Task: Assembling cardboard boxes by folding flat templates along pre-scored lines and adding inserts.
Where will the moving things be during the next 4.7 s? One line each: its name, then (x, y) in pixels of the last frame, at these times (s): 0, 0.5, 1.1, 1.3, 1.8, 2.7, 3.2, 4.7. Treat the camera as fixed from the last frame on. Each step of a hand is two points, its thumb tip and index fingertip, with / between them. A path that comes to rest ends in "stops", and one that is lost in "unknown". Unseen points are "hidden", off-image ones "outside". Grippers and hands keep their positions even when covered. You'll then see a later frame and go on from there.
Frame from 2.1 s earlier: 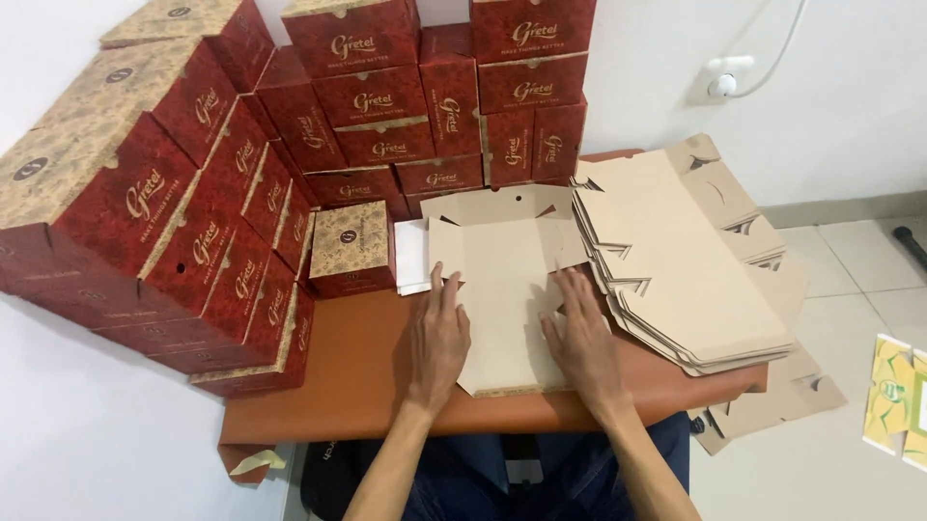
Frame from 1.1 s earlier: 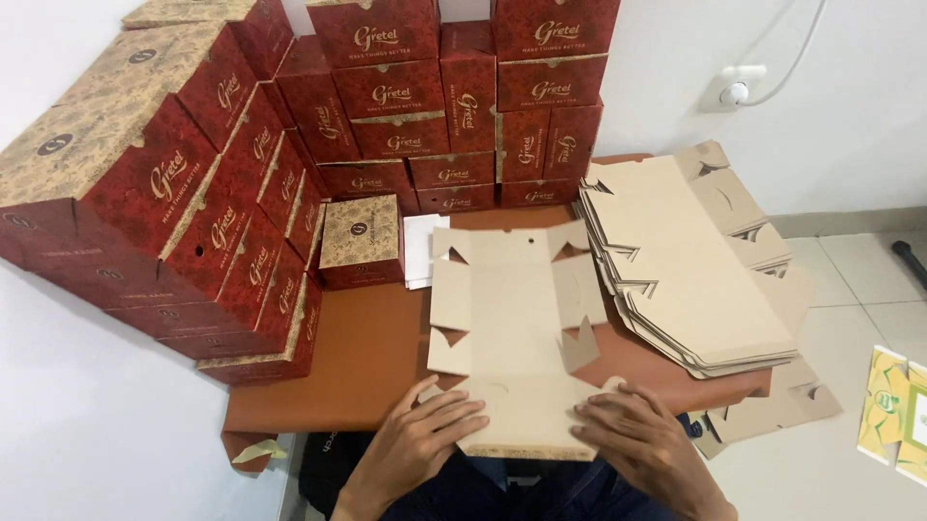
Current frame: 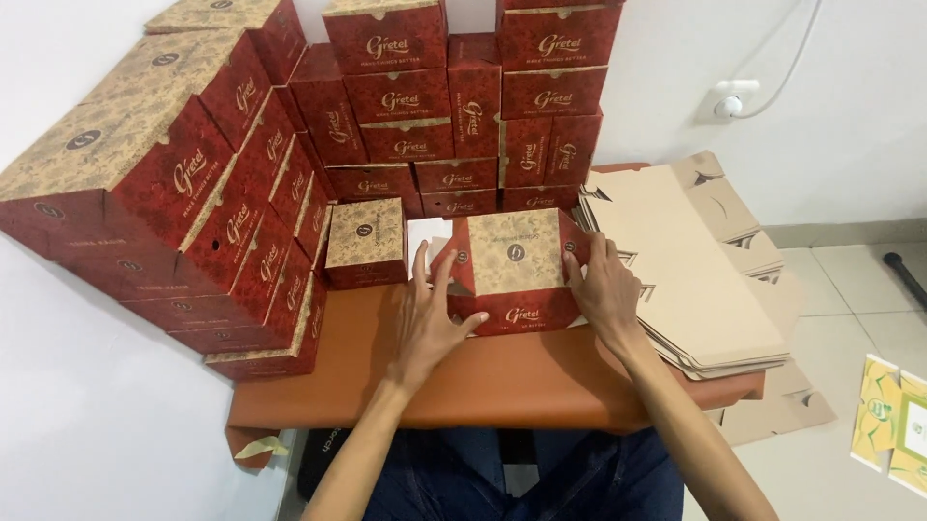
red and tan cardboard box template: (517, 271) (511, 280) (506, 280) (505, 293) (501, 308) (506, 303) (508, 309) (496, 375)
left hand: (489, 314)/(459, 248) (479, 313)/(470, 289) (478, 317)/(476, 297) (477, 332)/(474, 311) (472, 353)/(470, 326) (469, 350)/(428, 276) (445, 314)/(461, 312) (454, 405)/(448, 375)
right hand: (568, 256)/(587, 238) (524, 279)/(547, 259) (520, 297)/(527, 265) (519, 313)/(527, 278) (515, 331)/(523, 292) (550, 312)/(563, 241) (571, 318)/(556, 310) (554, 350)/(524, 329)

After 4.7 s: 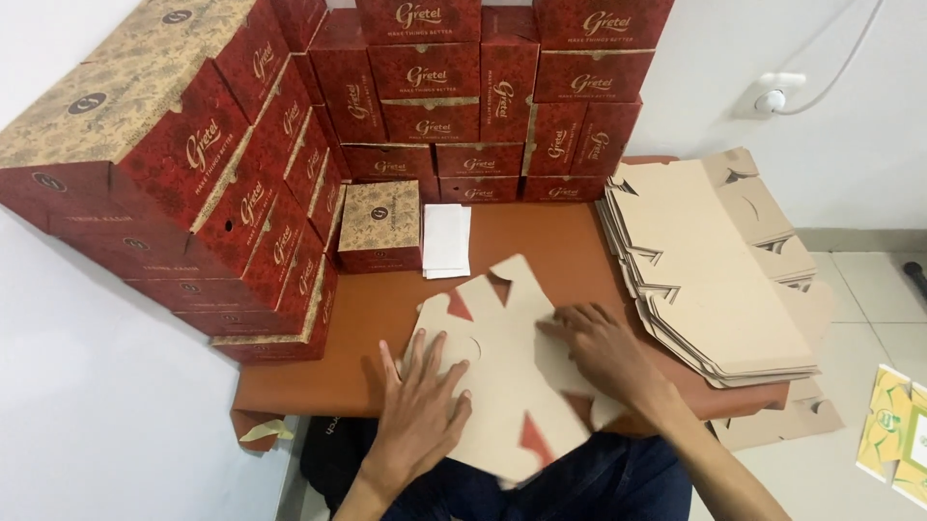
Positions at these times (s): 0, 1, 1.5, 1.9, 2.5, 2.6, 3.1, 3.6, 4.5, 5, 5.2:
red and tan cardboard box template: (510, 369) (527, 360) (530, 338) (530, 339) (535, 321) (532, 310) (530, 300) stops
left hand: (467, 398)/(461, 367) (513, 348)/(519, 312) (502, 333)/(533, 303) (476, 283)/(443, 270) (476, 268)/(467, 230) (477, 253)/(462, 221) (485, 339)/(469, 300) (480, 374)/(472, 334) (465, 376)/(436, 340) (523, 397)/(506, 355) (542, 406)/(517, 359)
right hand: (569, 346)/(539, 323) (558, 415)/(566, 397) (552, 405)/(561, 384) (551, 416)/(560, 394) (548, 403)/(561, 379) (546, 389)/(560, 364) (570, 367)/(586, 335) (593, 372)/(607, 338) (551, 386)/(550, 367) stops

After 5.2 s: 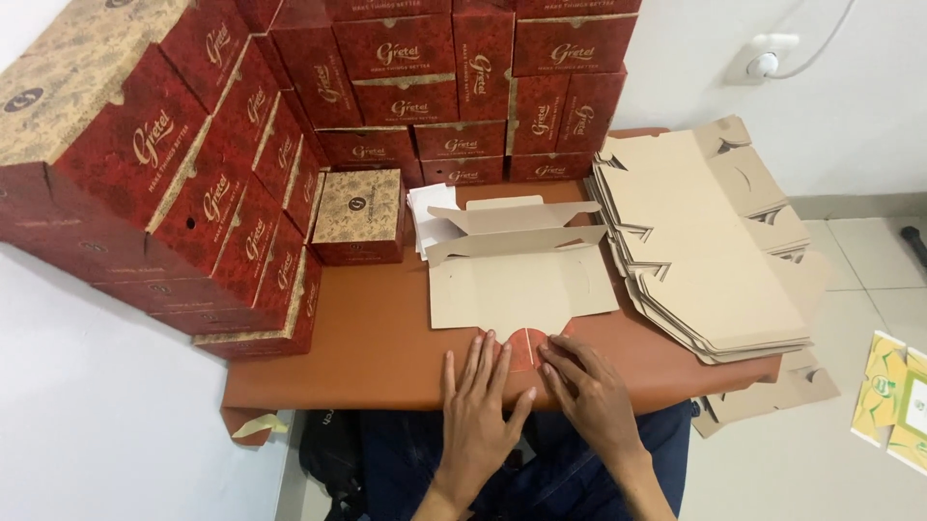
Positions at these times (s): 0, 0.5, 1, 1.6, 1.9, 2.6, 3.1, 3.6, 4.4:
red and tan cardboard box template: (520, 281) (523, 283) (521, 306) (514, 307) (509, 293) (510, 289) (507, 292) (525, 306) (509, 304)
left hand: (534, 392)/(507, 344) (537, 388)/(495, 329) (473, 401)/(450, 346) (479, 412)/(479, 386) (476, 355)/(477, 332) (524, 373)/(508, 318) (515, 361)/(499, 315) (517, 411)/(514, 370) (536, 416)/(521, 367)
right hand: (544, 371)/(544, 349) (537, 384)/(541, 343) (572, 394)/(595, 348) (564, 412)/(566, 390) (563, 349)/(562, 326) (517, 359)/(525, 309) (515, 367)/(528, 311) (558, 408)/(556, 394) (528, 342)/(534, 308)

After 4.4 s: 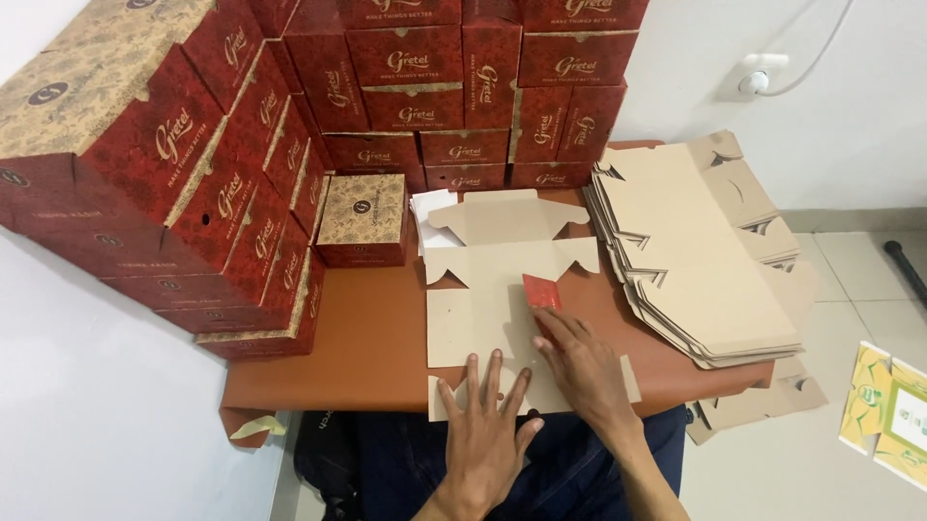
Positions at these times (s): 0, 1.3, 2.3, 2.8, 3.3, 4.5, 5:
red and tan cardboard box template: (514, 307) (510, 305) (517, 303) (517, 305) (512, 314) (555, 300) (544, 284)
left hand: (540, 417)/(525, 369) (442, 310)/(428, 289) (531, 360)/(507, 320) (527, 349)/(476, 284) (484, 351)/(464, 312) (430, 361)/(462, 332) (476, 338)/(482, 331)
right hand: (533, 343)/(538, 311) (537, 332)/(527, 300) (536, 333)/(536, 297) (554, 327)/(559, 301) (569, 276)/(575, 242) (611, 366)/(622, 322) (537, 324)/(521, 318)

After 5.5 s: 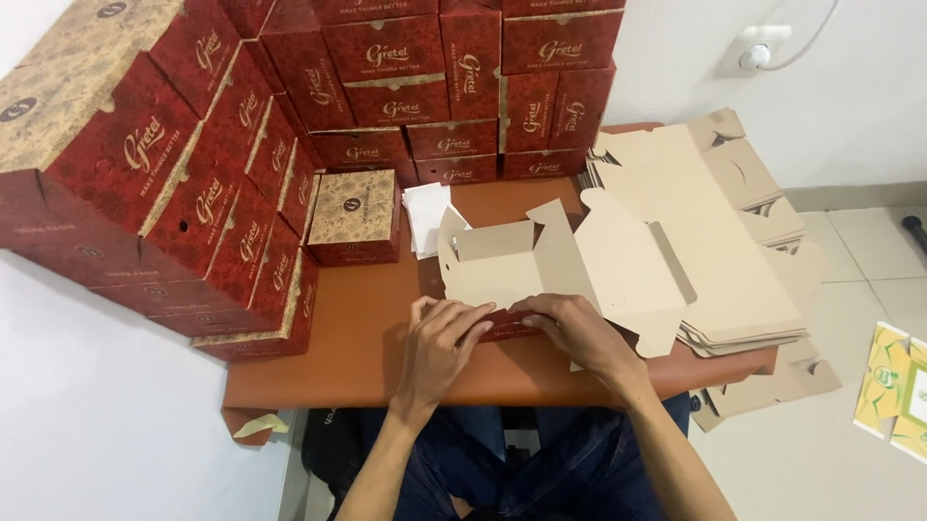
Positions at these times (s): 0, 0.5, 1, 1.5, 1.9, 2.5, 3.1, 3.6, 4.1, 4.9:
red and tan cardboard box template: (539, 278) (542, 277) (543, 278) (545, 273) (538, 272) (535, 274) (531, 272) (531, 272) (531, 266) (531, 355)
left hand: (492, 323)/(496, 307) (498, 329)/(498, 322) (496, 331)/(497, 319) (497, 334)/(498, 322) (495, 333)/(498, 320) (498, 333)/(501, 320) (499, 331)/(499, 321) (499, 333)/(499, 323) (497, 329)/(500, 317) (454, 363)/(479, 344)
right hand: (529, 318)/(514, 318) (532, 324)/(516, 319) (591, 381)/(575, 303) (560, 315)/(555, 305) (559, 316)/(560, 307) (546, 320)/(541, 316) (542, 324)/(544, 316) (531, 330)/(535, 323) (523, 315)/(521, 320) (607, 340)/(588, 326)

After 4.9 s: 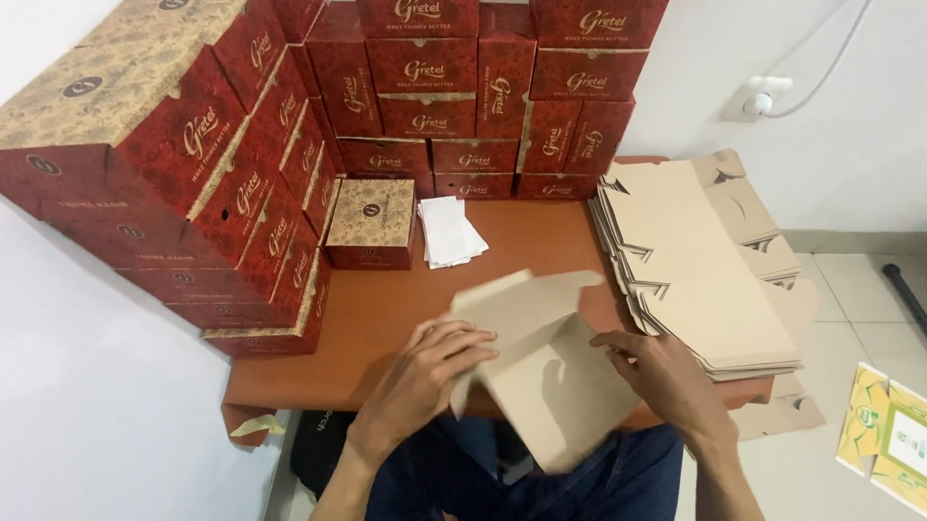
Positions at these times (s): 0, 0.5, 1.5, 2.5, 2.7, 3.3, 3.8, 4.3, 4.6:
red and tan cardboard box template: (543, 369) (519, 356) (515, 325) stops
left hand: (469, 372)/(495, 355) (523, 440)/(531, 389) (536, 367)/(537, 347) (534, 371)/(562, 286) (535, 376)/(560, 287) (545, 381)/(560, 294) (480, 408)/(539, 348) (518, 358)/(514, 362) (513, 359)/(509, 359)
right hand: (616, 360)/(598, 345) (542, 295)/(529, 290) (581, 350)/(592, 339) (581, 347)/(604, 358) (576, 342)/(599, 353) (563, 356)/(572, 349) (559, 370)/(571, 358) stops

